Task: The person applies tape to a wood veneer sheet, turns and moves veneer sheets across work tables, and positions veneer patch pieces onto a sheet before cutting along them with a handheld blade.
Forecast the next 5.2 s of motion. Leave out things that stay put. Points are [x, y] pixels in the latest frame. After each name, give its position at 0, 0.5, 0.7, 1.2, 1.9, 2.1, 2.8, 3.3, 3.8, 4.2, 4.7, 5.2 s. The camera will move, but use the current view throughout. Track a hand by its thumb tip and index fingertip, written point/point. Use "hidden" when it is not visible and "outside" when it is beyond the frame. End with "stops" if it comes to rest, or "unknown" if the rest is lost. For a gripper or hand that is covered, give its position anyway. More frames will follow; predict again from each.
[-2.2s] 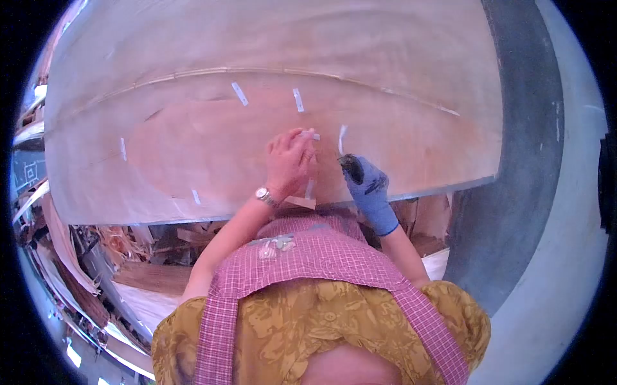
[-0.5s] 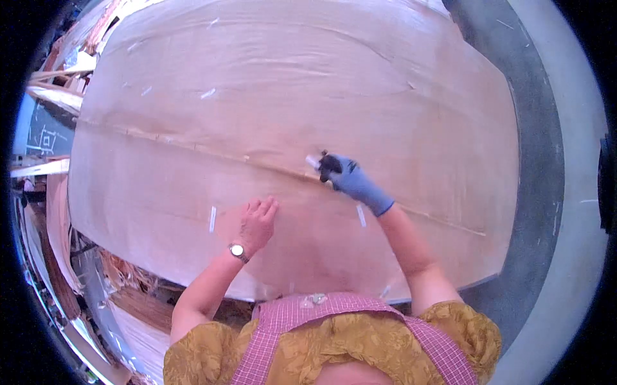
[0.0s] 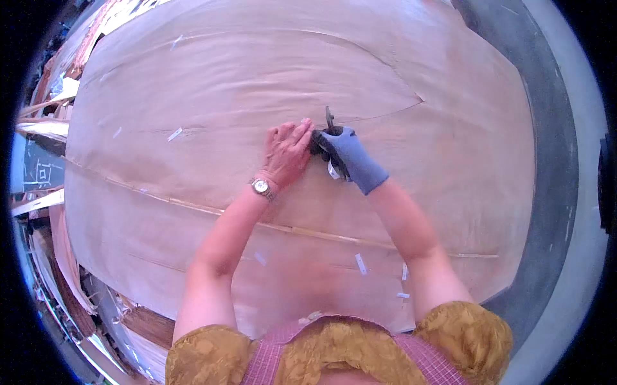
small handheld blade: [330, 120] [351, 18] [335, 24] [345, 43] [436, 98] [445, 95] [405, 45] [430, 210] [303, 334] [199, 343] [116, 320] [62, 260]
white tape strip: [333, 170] [335, 25] [346, 53] [340, 46] hidden hidden [391, 58] [391, 58] hidden hidden hidden hidden
left hand: [305, 146]/[313, 126] [311, 71]/[304, 42] [324, 43]/[325, 23] [326, 49]/[327, 40] [418, 112]/[427, 100] [419, 116]/[426, 103] [387, 84]/[377, 62] [374, 83]/[365, 55] [184, 344]/[170, 342] [226, 377]/[224, 377] [131, 331]/[132, 328] [98, 307]/[101, 307]
right hand: [317, 134]/[317, 143] [338, 28]/[340, 34] [327, 38]/[337, 41] [346, 53]/[348, 55] [426, 104]/[423, 108] [444, 101]/[448, 100] [390, 51]/[407, 60] [421, 204]/[427, 219] [297, 338]/[300, 333] [201, 349]/[204, 345] [118, 324]/[120, 323] [63, 262]/[64, 261]

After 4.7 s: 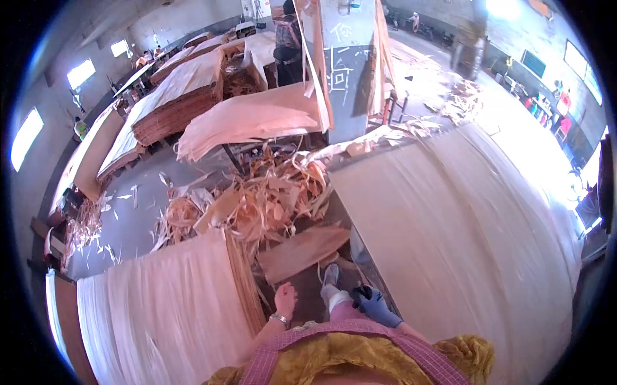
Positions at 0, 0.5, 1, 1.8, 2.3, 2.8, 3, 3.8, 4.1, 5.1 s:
taped wood veneer sheet: [477, 245] [477, 245] [477, 245] [477, 245] [495, 169] [474, 181] [463, 184] [443, 147] [375, 181] [139, 293]
long bamboo stick: [472, 241] hidden hidden [438, 162] [442, 172] [429, 146] [417, 154] hidden hidden hidden
small handheld blade: [362, 291] [340, 153] [379, 161] [403, 143] hidden hidden hidden [382, 150] [277, 172] [100, 232]
left hand: [291, 288]/[293, 287] [249, 199]/[248, 202] [324, 115]/[324, 115] [432, 122]/[441, 128] [478, 129]/[483, 129] [459, 177]/[458, 179] [436, 186]/[436, 189] [394, 127]/[397, 136] [333, 148]/[332, 154] [247, 240]/[244, 239]
right hand: [356, 293]/[355, 296] [337, 153]/[339, 157] [379, 160]/[380, 163] [405, 141]/[409, 143] [407, 137]/[407, 140] [414, 133]/[413, 139] [408, 144]/[409, 150] [389, 148]/[386, 148] [286, 168]/[287, 171] [104, 233]/[106, 240]

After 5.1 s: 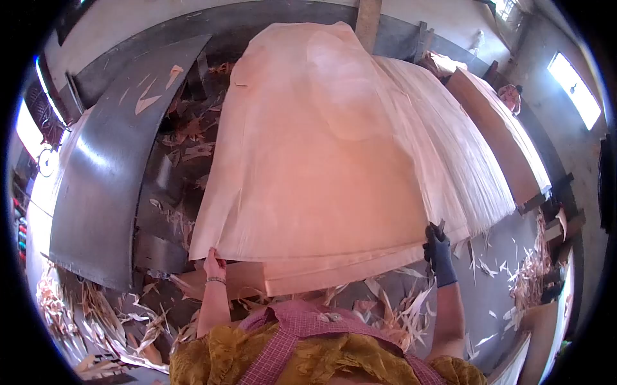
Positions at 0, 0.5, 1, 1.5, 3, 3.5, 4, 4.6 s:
taped wood veneer sheet: [313, 154] [395, 155] [393, 157] [385, 167] [365, 204] [391, 208] [396, 206] [396, 188]
small handheld blade: [441, 227] [473, 216] [457, 222] [445, 229] hidden hidden hidden hidden
left hand: [209, 246]/[214, 250] [286, 247]/[289, 251] [300, 258]/[304, 261] [309, 261]/[310, 262] [309, 267]/[308, 267] [302, 270]/[304, 272] [306, 267]/[307, 270] [306, 278]/[304, 279]
right hand: [429, 227]/[428, 225] [468, 216]/[465, 214] [453, 222]/[451, 221] [443, 230]/[443, 225] [437, 233]/[437, 229] [440, 231]/[439, 226] [440, 229]/[440, 224] [444, 244]/[449, 236]

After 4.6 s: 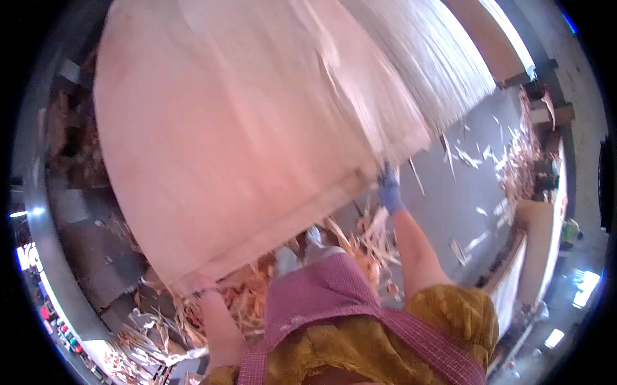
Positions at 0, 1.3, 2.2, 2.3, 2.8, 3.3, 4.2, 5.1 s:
taped wood veneer sheet: [246, 120] [138, 67] stops
long bamboo stick: hidden [228, 61] [42, 269] hidden hidden hidden [56, 314] [59, 303]
small handheld blade: hidden hidden [91, 305] [88, 316] [85, 344] [76, 342] hidden hidden
left hand: [203, 266]/[202, 268] [247, 328]/[243, 324] [193, 383]/[195, 383] outside outside [123, 376]/[125, 377] [75, 337]/[77, 338] [77, 334]/[78, 335]
right hand: [380, 176]/[388, 160] [302, 157]/[314, 169] [83, 298]/[88, 303] [78, 309]/[84, 312] [78, 341]/[83, 341] [70, 338]/[74, 340] [74, 331]/[74, 326] [67, 321]/[67, 319]

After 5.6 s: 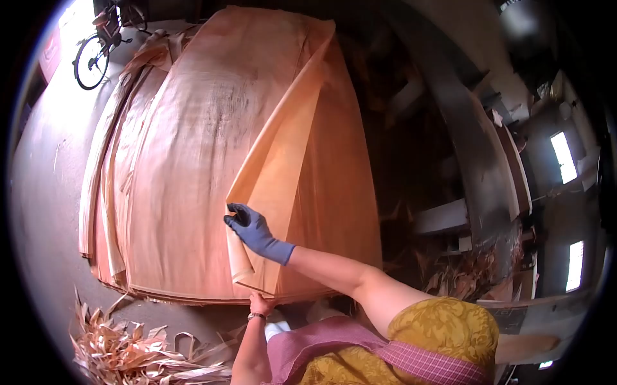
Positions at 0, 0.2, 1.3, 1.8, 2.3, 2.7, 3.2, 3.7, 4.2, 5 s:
wood veneer sheet with dark knot: [246, 159] [239, 158] [267, 157] [356, 181] [434, 163] [461, 167] [469, 166] stops
small handheld blade: hidden hidden hidden [488, 254] [517, 233] hidden hidden hidden hidden hidden
left hand: [277, 300]/[257, 292] [275, 291]/[266, 291] [389, 298]/[392, 298] [387, 322]/[385, 312] [425, 256]/[425, 259] [482, 243]/[482, 247] [493, 233]/[492, 235] [489, 232]/[489, 236] stops
right hand: [226, 219]/[230, 208] [216, 236]/[219, 223] [399, 285]/[391, 289] [486, 255]/[483, 259] [515, 233]/[513, 233] [509, 238]/[507, 238] [511, 224]/[509, 226] [510, 219]/[508, 223] [504, 232]/[502, 234] [506, 229]/[505, 231]

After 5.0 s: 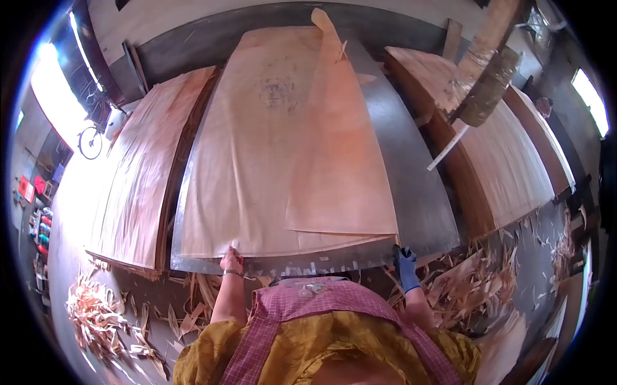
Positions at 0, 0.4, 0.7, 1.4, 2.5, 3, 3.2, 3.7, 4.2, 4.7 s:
wood veneer sheet with dark knot: [289, 144] [303, 147] [308, 150] [324, 152] [302, 148] [314, 159] stops
long bamboo stick: [397, 240] [412, 243] [431, 242] [421, 131] [332, 139] [334, 156] [334, 156] [334, 156] hidden hidden
small handheld blade: hidden hidden hidden hidden hidden [363, 278] [369, 314] [435, 319] [467, 263] hidden
left hand: [229, 245]/[231, 250] [229, 245]/[231, 249] [228, 245]/[231, 249] [224, 244]/[230, 250] [230, 247]/[231, 252] [235, 257]/[240, 263] [274, 254]/[273, 259] [434, 240]/[431, 238] [449, 177]/[445, 166] [442, 173]/[433, 164]
right hand: [396, 249]/[397, 255] [411, 254]/[416, 260] [431, 255]/[436, 259] [456, 254]/[461, 255] [348, 226]/[357, 227] [359, 282]/[364, 278] [363, 313]/[366, 312] [435, 316]/[434, 318] [465, 261]/[466, 263] [440, 253]/[442, 255]

